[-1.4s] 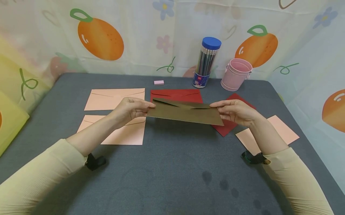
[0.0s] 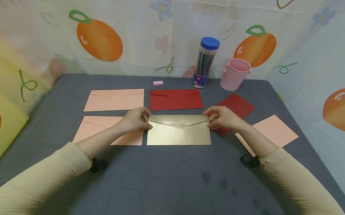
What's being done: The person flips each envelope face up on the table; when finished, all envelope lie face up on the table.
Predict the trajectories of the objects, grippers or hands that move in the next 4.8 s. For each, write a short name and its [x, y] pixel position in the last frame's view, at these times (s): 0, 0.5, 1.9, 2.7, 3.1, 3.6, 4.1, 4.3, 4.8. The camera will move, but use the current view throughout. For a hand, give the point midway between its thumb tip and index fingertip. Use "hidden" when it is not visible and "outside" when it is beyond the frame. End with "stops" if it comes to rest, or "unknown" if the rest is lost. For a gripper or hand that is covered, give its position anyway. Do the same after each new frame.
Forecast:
left hand: [149, 121] [150, 123] [150, 124] [150, 124] [150, 124] [169, 116] [206, 111] [212, 112] [212, 115]
right hand: [202, 120] [201, 120] [199, 122] [199, 122] [198, 123] [209, 111] [228, 99] [234, 96] [244, 96]

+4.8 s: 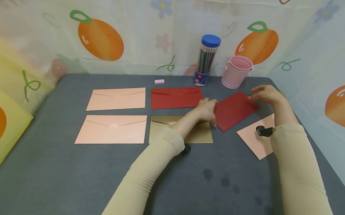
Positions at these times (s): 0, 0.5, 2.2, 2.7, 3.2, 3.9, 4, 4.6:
red envelope: [233, 111] [234, 111] [239, 100] [238, 91] [238, 87] [236, 89] stops
left hand: [214, 113] [212, 114] [214, 100] [209, 93] [206, 91] [199, 89] [199, 89] [203, 91]
right hand: [245, 94] [245, 97] [253, 87] [255, 84] unknown

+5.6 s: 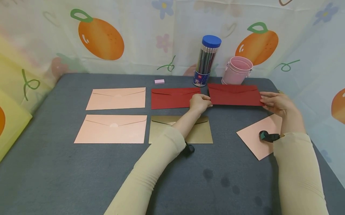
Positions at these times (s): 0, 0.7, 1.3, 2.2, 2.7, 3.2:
left hand: [208, 101] [207, 101] [208, 101] [224, 111] [240, 131] [241, 135]

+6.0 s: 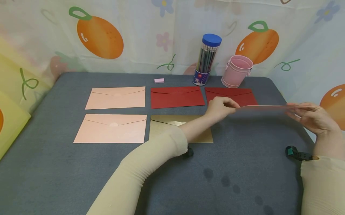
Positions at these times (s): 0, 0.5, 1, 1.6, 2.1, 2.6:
pale pink envelope: [269, 107] [268, 109] [258, 113] [252, 121] [247, 124] hidden
left hand: [233, 108] [228, 107] [223, 107] [220, 111] [217, 117] unknown
right hand: [291, 108] [287, 111] [278, 110] [274, 111] [266, 114] unknown

